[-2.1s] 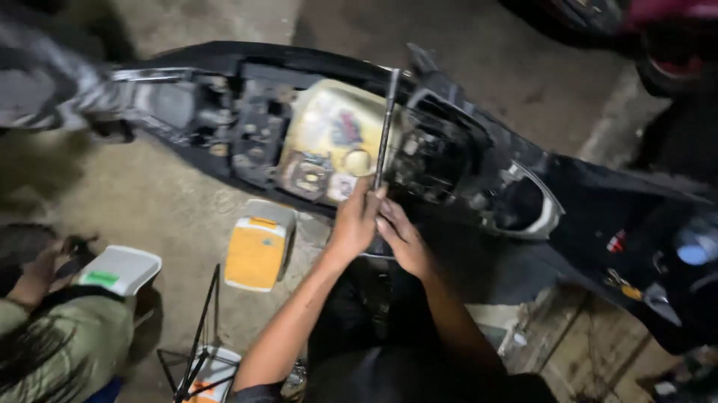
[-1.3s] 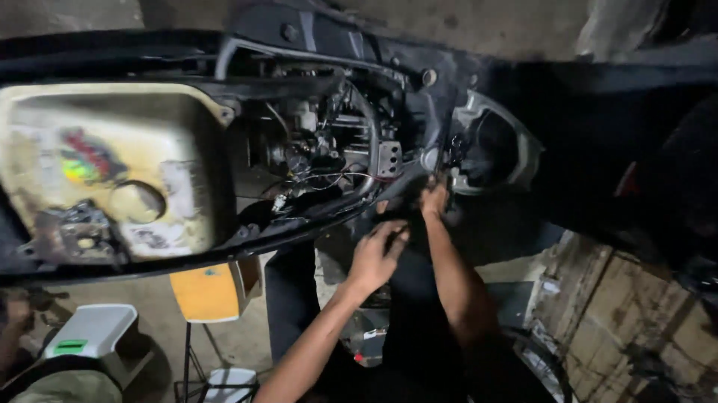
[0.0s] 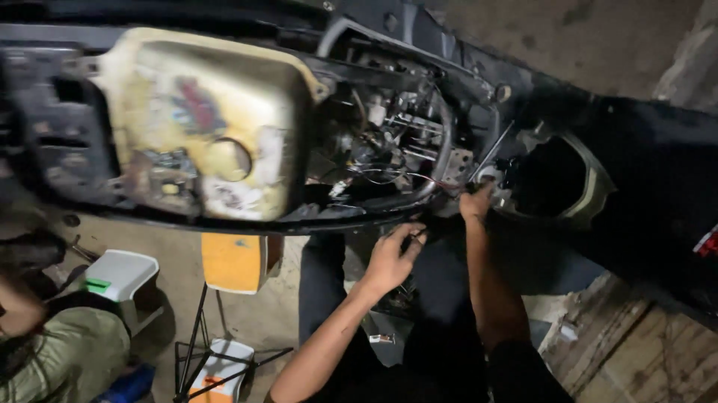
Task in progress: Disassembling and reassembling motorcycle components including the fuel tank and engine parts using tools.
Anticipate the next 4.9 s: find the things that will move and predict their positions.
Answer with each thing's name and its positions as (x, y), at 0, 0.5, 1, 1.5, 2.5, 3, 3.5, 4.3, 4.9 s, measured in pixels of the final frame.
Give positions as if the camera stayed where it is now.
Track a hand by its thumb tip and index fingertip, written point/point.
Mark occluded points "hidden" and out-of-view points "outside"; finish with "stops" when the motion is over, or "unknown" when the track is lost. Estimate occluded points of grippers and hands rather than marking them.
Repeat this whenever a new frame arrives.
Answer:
left hand: (421, 238)/(424, 227) (237, 206)/(244, 193) (137, 153)/(120, 139) (132, 143)/(128, 144) (158, 155)/(123, 152) (152, 154)/(110, 148) (169, 156)/(124, 142) (246, 201)/(139, 133) (249, 201)/(131, 137)
right hand: (467, 190)/(486, 180) (376, 148)/(381, 141) (274, 115)/(281, 101) (278, 100)/(277, 104) (276, 95)/(269, 104) (271, 91)/(261, 100) (247, 85)/(255, 95) (235, 76)/(272, 88) (323, 113)/(361, 113)

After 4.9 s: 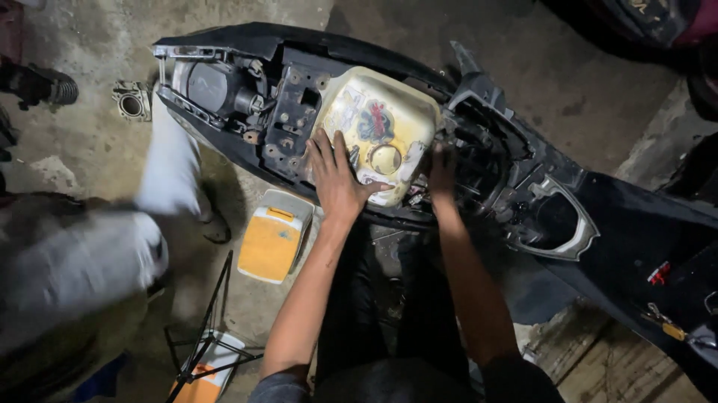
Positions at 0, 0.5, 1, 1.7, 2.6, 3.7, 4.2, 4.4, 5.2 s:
small metal bolt: hidden (357, 134) (355, 139) (442, 130) (439, 121) (437, 125) (442, 126) stops
left hand: (388, 191)/(336, 132) (373, 193)/(327, 133) (374, 193)/(326, 132) (376, 191)/(327, 131) (377, 191)/(329, 134) (421, 175)/(433, 143) stops
right hand: (435, 142)/(449, 146) (358, 152)/(353, 133) (356, 148)/(358, 143) (443, 130)/(448, 123) (440, 120)/(448, 123) (439, 120)/(443, 117) (445, 129)/(446, 122) (444, 128)/(445, 120) (440, 117)/(448, 127)

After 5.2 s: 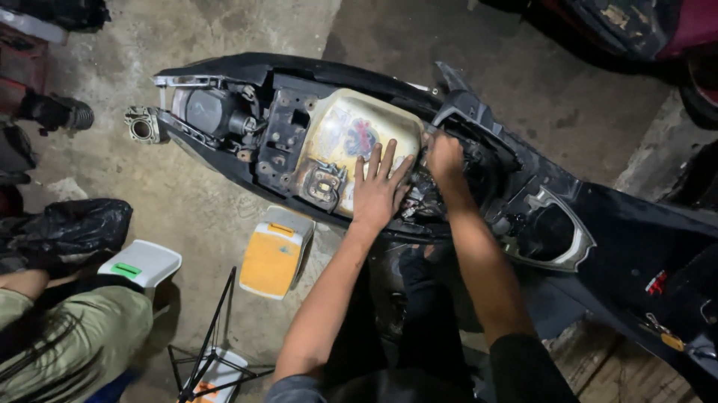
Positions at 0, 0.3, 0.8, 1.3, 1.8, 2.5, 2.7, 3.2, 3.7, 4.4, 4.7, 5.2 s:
right hand: (425, 134)/(434, 143) (428, 133)/(434, 149) (425, 144)/(429, 139) (426, 137)/(433, 138) (423, 144)/(428, 139) (428, 142)/(439, 145) (426, 139)/(430, 150) (438, 150)/(440, 147) (428, 147)/(434, 143) (425, 146)/(425, 139) (427, 146)/(428, 144) (429, 133)/(426, 147)

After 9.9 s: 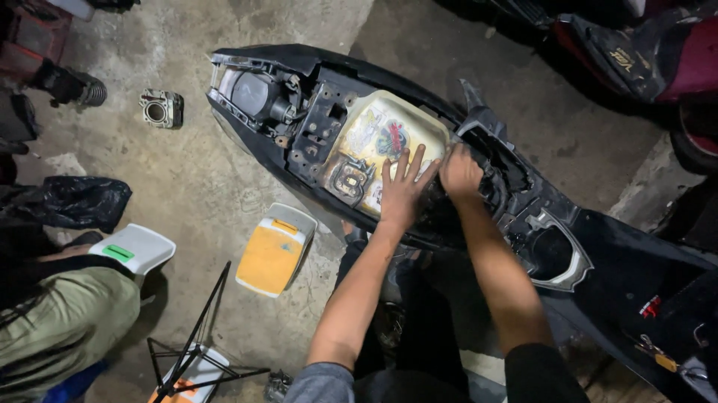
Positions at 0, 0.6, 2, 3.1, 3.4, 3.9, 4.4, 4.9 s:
small metal bolt: hidden hidden hidden (365, 152) (387, 145) (417, 216) (408, 219) (409, 213)
left hand: (417, 189)/(439, 159) (417, 187)/(440, 158) (424, 182)/(439, 158) (412, 246)/(410, 203) (410, 252)/(402, 214) (388, 241)/(375, 222) (393, 224)/(387, 204) (408, 228)/(405, 199)
right hand: (449, 151)/(454, 152) (448, 152)/(453, 151) (450, 148)/(454, 150) (366, 159)/(366, 153) (386, 150)/(386, 141) (414, 216)/(415, 210) (405, 223)/(409, 219) (406, 223)/(409, 220)

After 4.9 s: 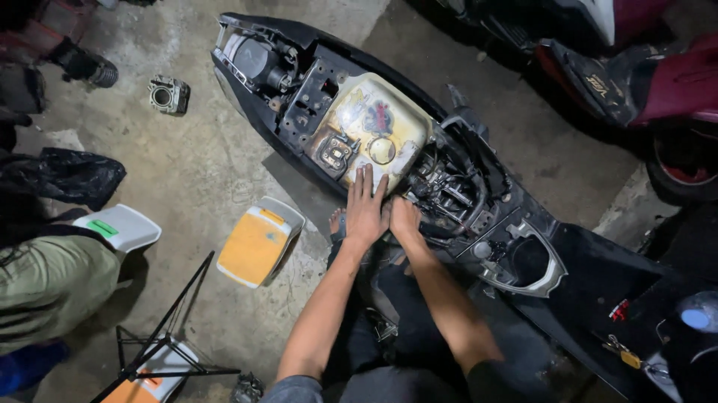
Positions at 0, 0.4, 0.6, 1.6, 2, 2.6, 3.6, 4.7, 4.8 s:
left hand: (387, 207)/(386, 177) (387, 210)/(386, 176) (386, 212)/(387, 175) (388, 216)/(383, 174) (389, 218)/(384, 175) (387, 221)/(383, 175) (383, 200)/(383, 172) stops

